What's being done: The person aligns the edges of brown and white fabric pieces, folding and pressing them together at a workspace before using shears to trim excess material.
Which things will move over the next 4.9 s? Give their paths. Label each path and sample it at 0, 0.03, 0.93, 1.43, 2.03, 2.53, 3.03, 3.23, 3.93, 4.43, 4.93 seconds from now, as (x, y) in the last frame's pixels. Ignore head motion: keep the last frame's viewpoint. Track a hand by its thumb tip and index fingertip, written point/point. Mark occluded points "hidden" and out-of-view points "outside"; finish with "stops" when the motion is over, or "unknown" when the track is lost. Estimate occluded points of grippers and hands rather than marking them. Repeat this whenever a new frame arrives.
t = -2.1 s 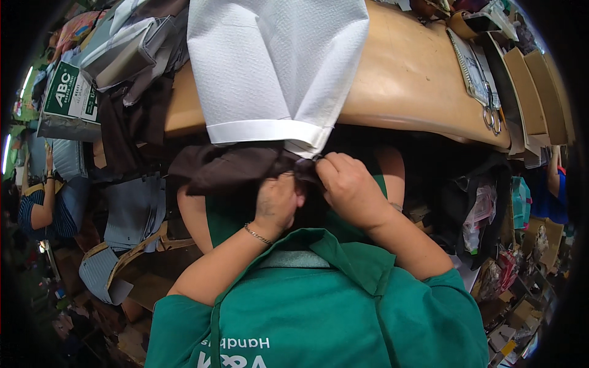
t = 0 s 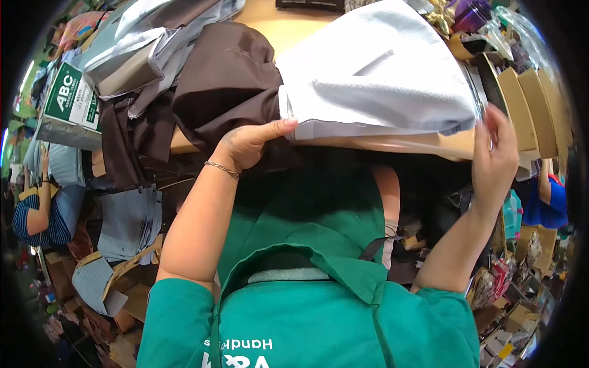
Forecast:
white fabric bag with attached brown lining: (331, 81) (330, 82) (303, 64) (298, 54) (295, 49) (298, 52) (313, 65) (319, 69) (323, 71) (316, 84) (318, 79)
left hand: (299, 128)/(301, 106) (297, 125)/(300, 110) (286, 105)/(293, 102) (273, 88)/(295, 93) (273, 89)/(293, 94) (273, 90)/(292, 93) (294, 98)/(303, 108) (304, 120)/(301, 120) (289, 108)/(293, 106) (296, 117)/(290, 124) (298, 122)/(277, 140)
right hand: (460, 127)/(466, 112) (448, 112)/(455, 92) (305, 79)/(311, 72) (290, 105)/(292, 96) (294, 104)/(287, 96) (311, 97)/(291, 95) (307, 110)/(304, 100) (312, 116)/(311, 109) (311, 118)/(307, 113) (315, 131)/(309, 124) (311, 125)/(309, 120)

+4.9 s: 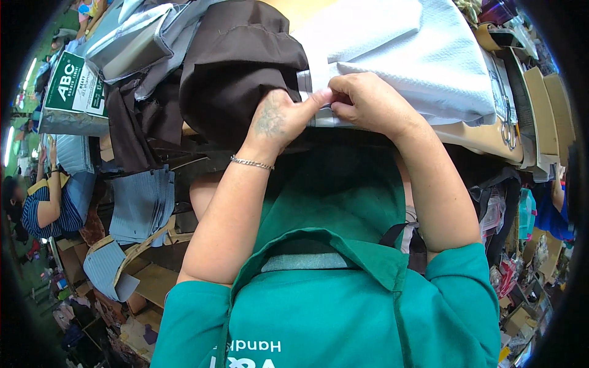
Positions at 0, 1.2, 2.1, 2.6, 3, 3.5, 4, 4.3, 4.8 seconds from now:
white fabric bag with attached brown lining: (348, 57) (355, 35) (338, 22) (336, 49) (334, 44) (334, 42) (336, 45) (336, 44) (336, 49)
left hand: (324, 101)/(301, 119) (317, 126)/(287, 124) (313, 107)/(306, 89) (319, 121)/(312, 74) (322, 121)/(315, 72) unknown
right hand: (338, 105)/(336, 100) (322, 69)/(334, 55) (318, 65)/(334, 48) (349, 68)/(353, 63) (332, 101)/(331, 92) (331, 101)/(329, 93) (333, 103)/(318, 100) (332, 102)/(315, 99) (319, 117)/(313, 96)

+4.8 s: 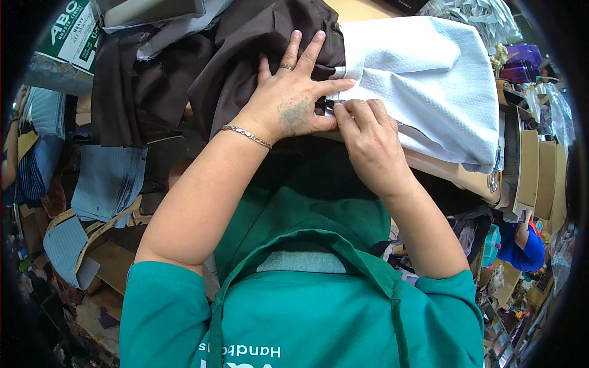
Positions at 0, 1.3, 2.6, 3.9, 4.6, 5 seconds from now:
right hand: (343, 131)/(343, 109) (342, 134)/(338, 104) (345, 126)/(347, 112) (359, 122)/(355, 109) (349, 130)/(343, 108) (344, 132)/(344, 109)

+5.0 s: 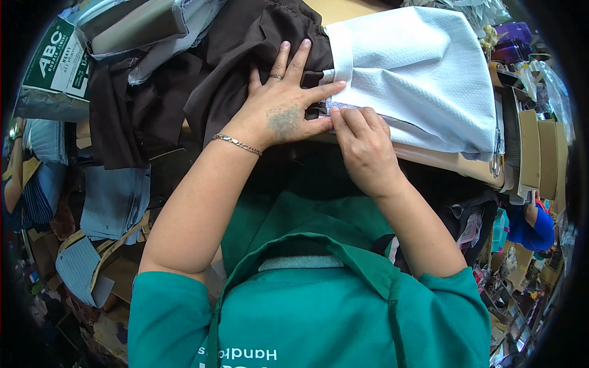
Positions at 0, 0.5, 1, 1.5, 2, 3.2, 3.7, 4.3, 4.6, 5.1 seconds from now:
right hand: (339, 134)/(337, 110) (340, 137)/(339, 108) (369, 137)/(370, 115) (380, 140)/(378, 120) (401, 138)/(400, 116) (343, 147)/(331, 117) (361, 164)/(345, 120) (366, 155)/(357, 116) (344, 120)/(342, 105) (338, 118)/(341, 109)

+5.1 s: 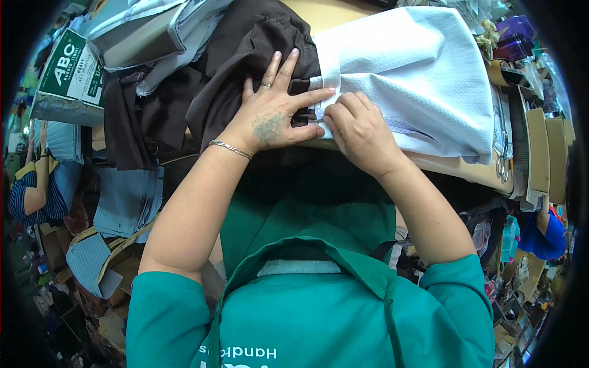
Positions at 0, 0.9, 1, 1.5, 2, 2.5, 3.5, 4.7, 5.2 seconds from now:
white fabric bag with attached brown lining: (357, 68) (360, 70) (360, 68) (359, 69) (360, 69) (357, 66) (356, 71) (371, 75) (382, 74)
left hand: (322, 137)/(328, 92) (306, 133)/(321, 96) (307, 134)/(323, 96) (320, 129)/(327, 93) (320, 113)/(330, 89) (319, 141)/(328, 115) (317, 157)/(327, 118) (305, 149)/(306, 123) (323, 114)/(320, 107)
right hand: (331, 124)/(334, 115) (318, 127)/(318, 117) (320, 129)/(320, 119) (335, 144)/(333, 122) (323, 148)/(323, 122) (331, 147)/(327, 123) (353, 165)/(373, 120) (393, 166)/(419, 130) (465, 145)/(484, 128)

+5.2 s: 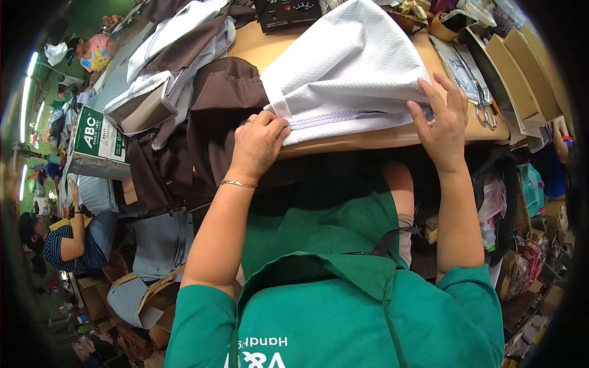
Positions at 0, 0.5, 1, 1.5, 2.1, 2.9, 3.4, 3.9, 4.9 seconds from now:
white fabric bag with attached brown lining: (308, 83) (311, 89) (326, 90) (312, 105) (321, 117) (320, 105) (304, 93) (323, 105) (337, 98)
left hand: (288, 131)/(284, 127) (292, 142)/(295, 140) (310, 161)/(307, 136) (318, 177)/(316, 155) (308, 153)/(307, 138) (332, 158)/(331, 135) (370, 124)/(370, 96) (298, 55)/(297, 54) (305, 125)/(305, 100)
right hand: (414, 106)/(420, 81) (421, 101)/(428, 74) (418, 81)/(431, 65) (381, 51)/(385, 40) (374, 166)/(379, 155) (400, 126)/(404, 115) (420, 110)/(422, 104) (414, 111)/(416, 109) (385, 123)/(379, 106)

